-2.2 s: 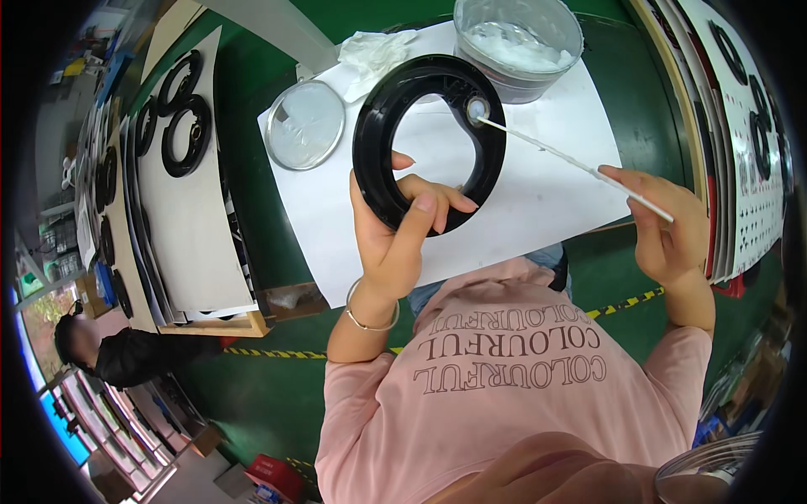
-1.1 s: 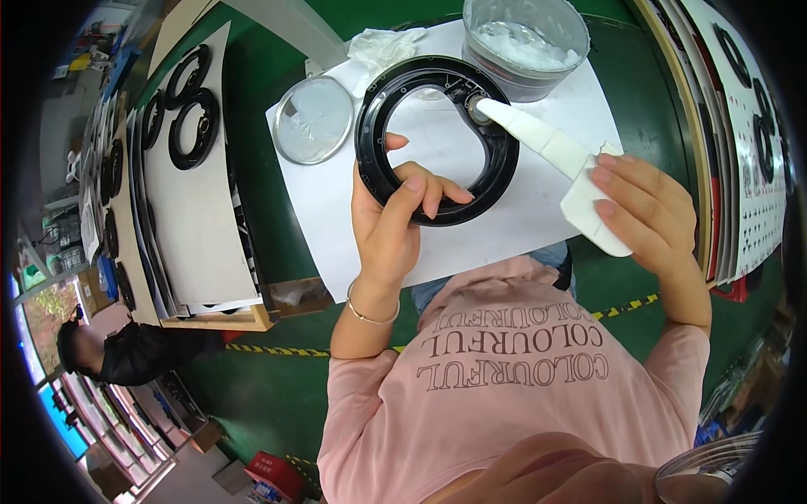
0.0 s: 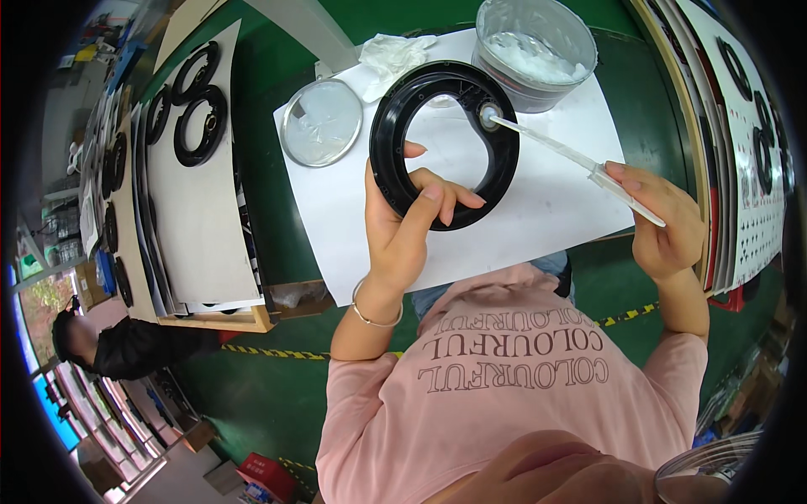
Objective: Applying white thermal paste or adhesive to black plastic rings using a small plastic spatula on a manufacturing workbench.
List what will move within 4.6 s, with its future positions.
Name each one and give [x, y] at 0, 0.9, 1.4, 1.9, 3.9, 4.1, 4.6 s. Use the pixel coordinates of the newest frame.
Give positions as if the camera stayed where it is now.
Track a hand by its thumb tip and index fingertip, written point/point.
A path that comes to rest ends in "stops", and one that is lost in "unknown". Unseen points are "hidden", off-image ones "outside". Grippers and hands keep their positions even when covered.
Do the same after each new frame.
black plastic ring: [444, 145] [421, 149] [470, 125] [534, 65] [766, 137] [778, 167] [780, 228]
white plastic spatula: [583, 164] [623, 163] [644, 51] [609, 114] hidden [646, 37] [622, 30]
left hand: [434, 186]/[419, 145] [333, 188]/[375, 152] [348, 183]/[398, 136] [385, 163]/[428, 116] [681, 72]/[664, 53] [754, 136]/[748, 137] [788, 221]/[776, 211]
right hand: [636, 191]/[629, 179] [641, 205]/[642, 195] [690, 96]/[680, 72] [663, 130]/[664, 106] [652, 58]/[655, 49] [660, 73]/[664, 53] [631, 56]/[637, 50]

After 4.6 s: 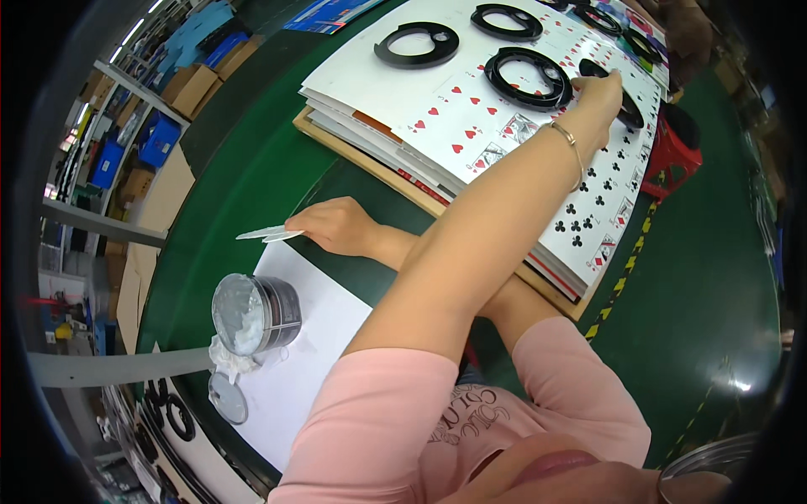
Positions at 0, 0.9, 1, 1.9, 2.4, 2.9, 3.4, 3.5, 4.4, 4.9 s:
black plastic ring: [612, 94] hidden hidden hidden hidden hidden [399, 278] stops
black plastic ring: [179, 417] [179, 417] [179, 417] [249, 451] [259, 450] [259, 435] [252, 411] stops
white plastic spatula: [271, 233] [314, 155] [309, 158] [314, 150] [224, 296] [251, 278] [259, 311] [255, 337] [316, 277] [298, 268]
left hand: [609, 74]/[596, 85] [213, 446]/[203, 438] [199, 447]/[192, 443] [253, 468]/[237, 456] [274, 471]/[259, 457] [267, 457]/[254, 444] [245, 432]/[242, 425] [244, 430]/[241, 423] [249, 437]/[241, 428] [254, 437]/[244, 429]
right hand: [302, 230]/[292, 229] [341, 166]/[349, 159] [334, 169]/[343, 161] [340, 157]/[350, 150] [199, 288]/[190, 250] [218, 267]/[227, 227] [264, 310]/[256, 291] [270, 338]/[255, 332] [329, 276]/[334, 263] [313, 271]/[311, 246]

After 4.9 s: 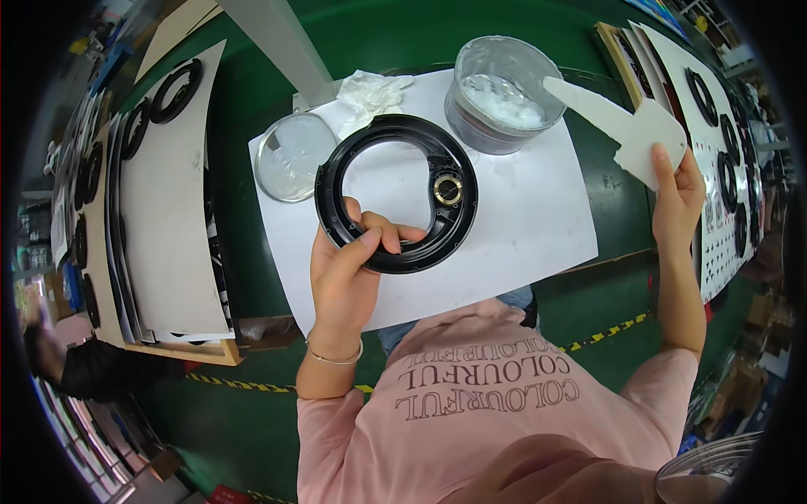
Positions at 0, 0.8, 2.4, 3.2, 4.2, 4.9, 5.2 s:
black plastic ring: [396, 193] [395, 198] [411, 176] [385, 175] [410, 179] [409, 175] [411, 171]
white plastic spatula: [620, 126] [617, 121] [550, 209] [563, 151] [572, 202] [563, 199] [564, 185]
left hand: [368, 235]/[360, 211] [384, 241]/[368, 225] [376, 191]/[376, 185] [376, 218]/[361, 205] [401, 218]/[387, 212] [405, 215]/[392, 203] [413, 213]/[398, 202]
right hand: [660, 153]/[656, 134] [663, 136]/[659, 110] [597, 246]/[595, 242] [608, 188]/[593, 172] [620, 246]/[621, 206] [630, 225]/[612, 204] [625, 205]/[610, 187]

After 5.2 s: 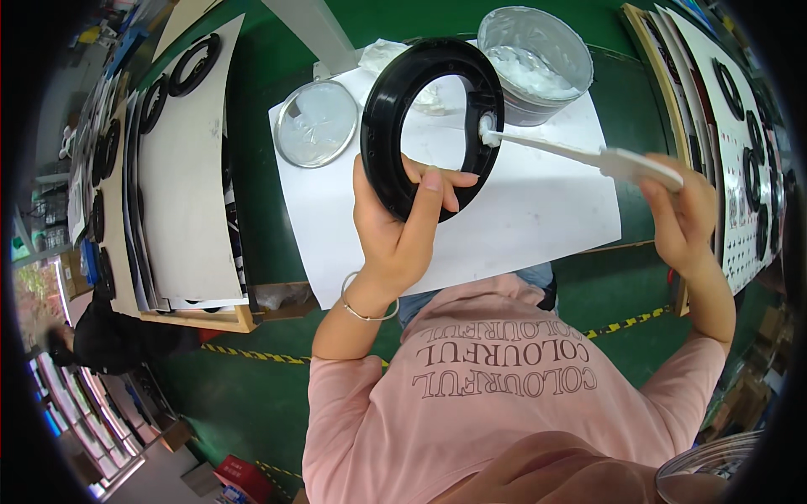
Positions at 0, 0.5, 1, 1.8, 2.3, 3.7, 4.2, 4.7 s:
black plastic ring: [432, 131] [414, 127] [423, 124] [422, 129] [425, 127] [420, 125] [399, 126] [418, 131]
white plastic spatula: [590, 157] [593, 103] [660, 158] [579, 162] [584, 170] [564, 143] [589, 124] [624, 165]
left hand: [434, 176]/[419, 164] [395, 156]/[384, 154] [401, 156]/[389, 157] [417, 169]/[400, 172] [423, 169]/[403, 169] [421, 167]/[403, 167] [384, 157]/[372, 163] [407, 166]/[392, 176]
right hand: [651, 183]/[636, 163] [648, 140]/[641, 114] [702, 205]/[695, 182] [642, 194]/[630, 174] [648, 208]/[632, 185] [611, 160]/[602, 137] [632, 171]/[622, 149] [681, 203]/[673, 182]

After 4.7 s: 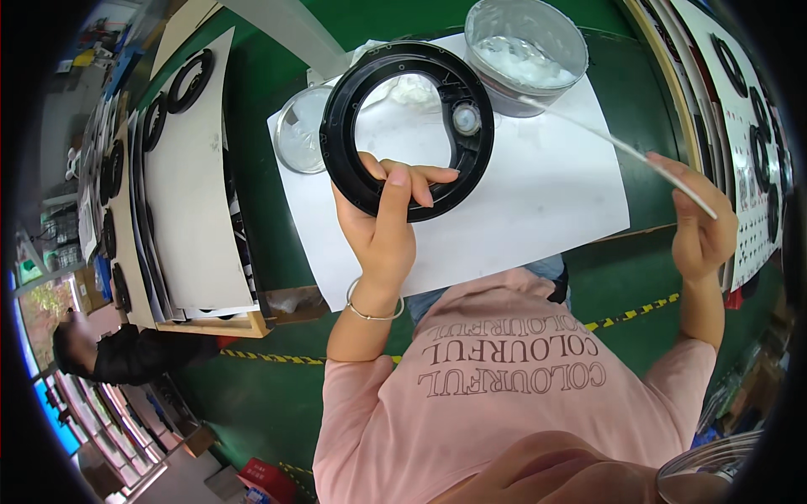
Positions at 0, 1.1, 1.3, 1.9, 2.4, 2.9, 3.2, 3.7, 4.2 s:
black plastic ring: [407, 131] [410, 134] [413, 135] [412, 133] [413, 132] [407, 127] [413, 128] [411, 128] [423, 134]
white plastic spatula: [627, 151] [567, 159] [565, 160] [553, 164] [556, 164] [545, 146] [602, 86] [665, 144] [597, 148]
left hand: [399, 168]/[385, 179] [423, 182]/[400, 185] [427, 180]/[410, 198] [432, 181]/[408, 177] [440, 179]/[417, 168] [412, 169]/[401, 178] [393, 161]/[384, 167] [394, 159]/[382, 158] [428, 176]/[408, 175]
right hand: [688, 189]/[679, 167] [633, 197]/[619, 173] [624, 201]/[618, 182] [601, 209]/[601, 195] [599, 201]/[599, 178] [604, 164]/[584, 153] [649, 137]/[639, 111] [696, 201]/[694, 172] [652, 182]/[658, 152]

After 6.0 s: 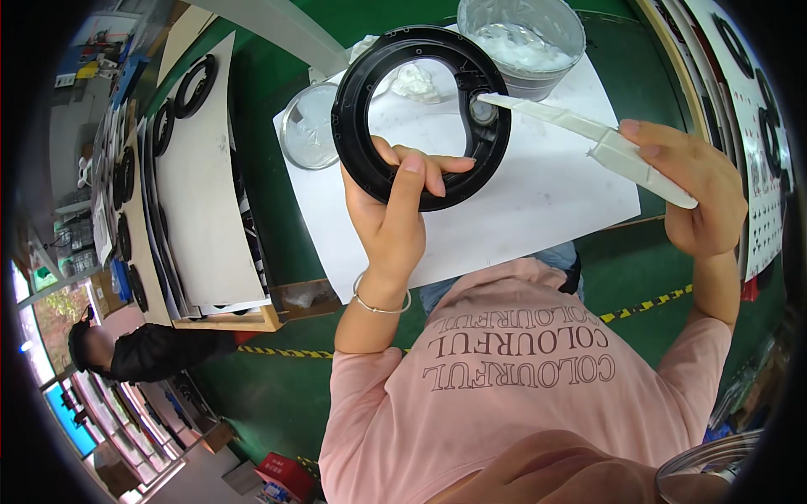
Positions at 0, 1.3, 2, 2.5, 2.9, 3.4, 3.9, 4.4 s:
black plastic ring: [421, 118] [417, 118] [412, 118] [403, 120] [423, 115] [425, 118] stops
white plastic spatula: [595, 137] [588, 121] [553, 116] [620, 108] [641, 148] [601, 134] [599, 128] [630, 58]
left hand: [414, 155]/[396, 158] [417, 162]/[398, 164] [405, 154]/[389, 160] [395, 156]/[379, 163] [414, 153]/[398, 159] [415, 156]/[398, 163] [414, 156]/[396, 162] [404, 160]/[392, 160]
right hand: [669, 167]/[652, 146] [657, 139]/[647, 117] [608, 114]/[591, 96] [658, 145]/[648, 127] [692, 194]/[689, 172] [664, 162]/[664, 132] [665, 147]/[666, 114] [680, 97]/[683, 75]

